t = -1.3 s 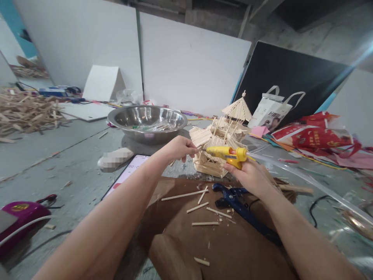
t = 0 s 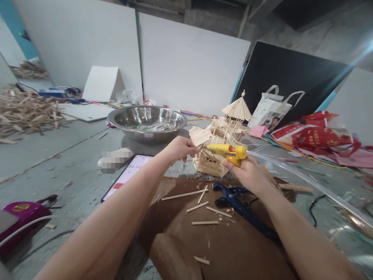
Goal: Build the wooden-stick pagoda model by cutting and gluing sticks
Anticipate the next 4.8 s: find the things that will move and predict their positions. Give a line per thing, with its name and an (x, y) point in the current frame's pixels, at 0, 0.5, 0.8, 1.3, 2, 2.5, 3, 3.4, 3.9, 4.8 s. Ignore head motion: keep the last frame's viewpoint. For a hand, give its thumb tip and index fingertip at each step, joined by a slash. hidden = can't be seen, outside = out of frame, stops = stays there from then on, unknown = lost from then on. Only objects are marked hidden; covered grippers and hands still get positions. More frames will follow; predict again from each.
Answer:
yellow hot glue gun: (230, 152) (230, 151) (230, 150) (231, 150) (230, 150) (229, 151) (250, 148) (285, 138) stops
long wooden stick: (185, 194) (185, 194) (185, 194) (185, 194) (185, 194) (185, 194) (185, 194) (185, 194) (196, 188) (220, 175)
left hand: (202, 151)/(196, 155) (204, 151)/(198, 157) (204, 151)/(199, 156) (205, 150)/(198, 157) (206, 151)/(199, 157) (198, 155)/(200, 156) (191, 167)/(191, 171) (207, 188)/(209, 188) (216, 209)/(218, 204) (215, 185)/(214, 187)
right hand: (226, 161)/(226, 158) (225, 160)/(226, 158) (226, 159)/(226, 157) (226, 159)/(227, 156) (227, 159)/(227, 157) (226, 160)/(226, 157) (249, 158)/(246, 159) (274, 148)/(270, 152) (273, 148)/(269, 149) (273, 148)/(269, 148)

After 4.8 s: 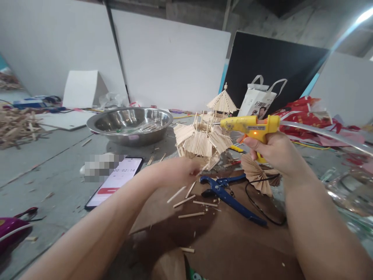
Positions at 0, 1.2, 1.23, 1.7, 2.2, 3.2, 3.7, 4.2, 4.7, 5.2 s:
yellow hot glue gun: (253, 128) (246, 129) (246, 129) (246, 129) (253, 127) (271, 169) (270, 169) (269, 170) (267, 170) (272, 174)
long wooden stick: (202, 170) (213, 174) (213, 174) (212, 173) (213, 172) stops
left hand: (196, 180)/(197, 183) (216, 160)/(217, 164) (215, 160)/(217, 164) (213, 158)/(216, 163) (213, 158)/(216, 163) (214, 159)/(215, 163) (214, 158)/(215, 162) (214, 158)/(215, 162) (214, 158)/(215, 162) (218, 158)/(217, 165)
right hand: (244, 139)/(243, 139) (239, 141)/(237, 142) (239, 141)/(237, 142) (239, 141)/(237, 143) (245, 137)/(243, 139) (264, 172)/(270, 179) (263, 173)/(269, 180) unknown

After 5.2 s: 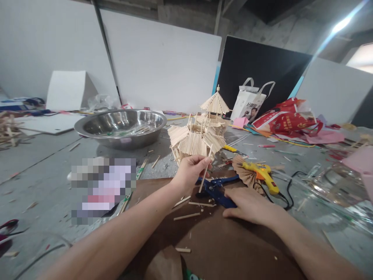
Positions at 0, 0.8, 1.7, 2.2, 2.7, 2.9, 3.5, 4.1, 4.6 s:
blue cutting pliers: (220, 194) (253, 163) (243, 170) (246, 170) (240, 166) (239, 166) (228, 175) stops
long wooden stick: (205, 171) (212, 157) (206, 153) (215, 160) (218, 156) (218, 157) (224, 166) stops
left hand: (211, 159)/(211, 165) (213, 163)/(211, 170) (210, 157)/(209, 166) (216, 164)/(216, 175) (216, 162)/(216, 168) (216, 163)/(216, 170) (218, 172)/(223, 176) (218, 173)/(219, 179) (216, 173)/(218, 175)
right hand: (226, 214)/(229, 205) (250, 181)/(248, 178) (236, 204)/(232, 184) (238, 194)/(226, 173) (241, 182)/(238, 158) (240, 183)/(236, 158) (237, 191)/(229, 168) (235, 192)/(229, 172) (234, 192)/(227, 176)

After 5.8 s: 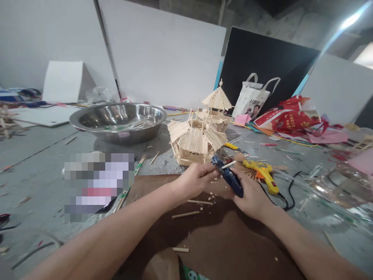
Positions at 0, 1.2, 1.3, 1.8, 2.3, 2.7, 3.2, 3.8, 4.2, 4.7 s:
yellow hot glue gun: (262, 171) (262, 171) (262, 171) (262, 171) (262, 171) (262, 171) (262, 171) (250, 161) (259, 165) (260, 164)
blue cutting pliers: (228, 175) (231, 174) (230, 173) (224, 202) stops
long wooden stick: (225, 166) (217, 158) (216, 156) (221, 173) (221, 183) (228, 174) (216, 162) (213, 154) (210, 156) (210, 155)
left hand: (220, 174)/(222, 181) (213, 167)/(211, 179) (212, 161)/(211, 173) (213, 176)/(209, 181) (214, 188)/(212, 191) (200, 172)/(198, 176) (221, 169)/(220, 176) (214, 154)/(212, 160) (211, 156)/(210, 161) (213, 160)/(212, 164)
right hand: (233, 191)/(228, 171) (233, 193)/(224, 167) (229, 190)/(226, 166) (230, 181)/(231, 165) (225, 185)/(229, 195) (228, 175)/(221, 176) (215, 161)/(216, 160) (250, 164)/(248, 166) (258, 171)/(265, 177) (262, 170)/(263, 173)

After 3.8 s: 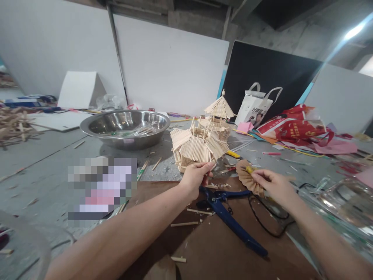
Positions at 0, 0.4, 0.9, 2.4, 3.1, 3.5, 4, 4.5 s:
yellow hot glue gun: (252, 171) (262, 175) (263, 174) (238, 161) (236, 160) (235, 160) (233, 160) hidden
left hand: (215, 163)/(213, 169) (213, 165)/(212, 169) (214, 169)/(213, 173) (215, 172)/(214, 178) (214, 171)/(213, 176) (214, 170)/(213, 175) (213, 169)/(213, 173) (213, 167)/(212, 172)
right hand: (252, 175)/(250, 176) (261, 181)/(268, 188) (265, 180)/(267, 183) (237, 170)/(232, 167) (235, 171)/(232, 168) (233, 170)/(232, 169) (231, 170)/(231, 169) unknown

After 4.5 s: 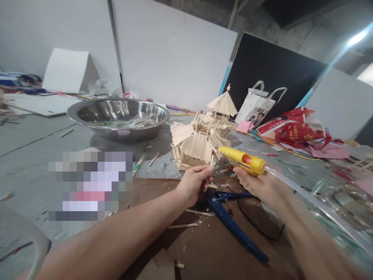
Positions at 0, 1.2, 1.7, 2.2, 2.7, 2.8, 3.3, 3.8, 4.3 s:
yellow hot glue gun: hidden (239, 162) (240, 162) (240, 162) (240, 162) (240, 162) (246, 159) stops
left hand: (215, 167)/(213, 172) (214, 163)/(210, 168) (213, 163)/(212, 166) (213, 161)/(210, 167) (213, 161)/(214, 164) (213, 161)/(214, 165) (213, 162)/(212, 167) (212, 164)/(215, 164) (213, 165)/(216, 167)

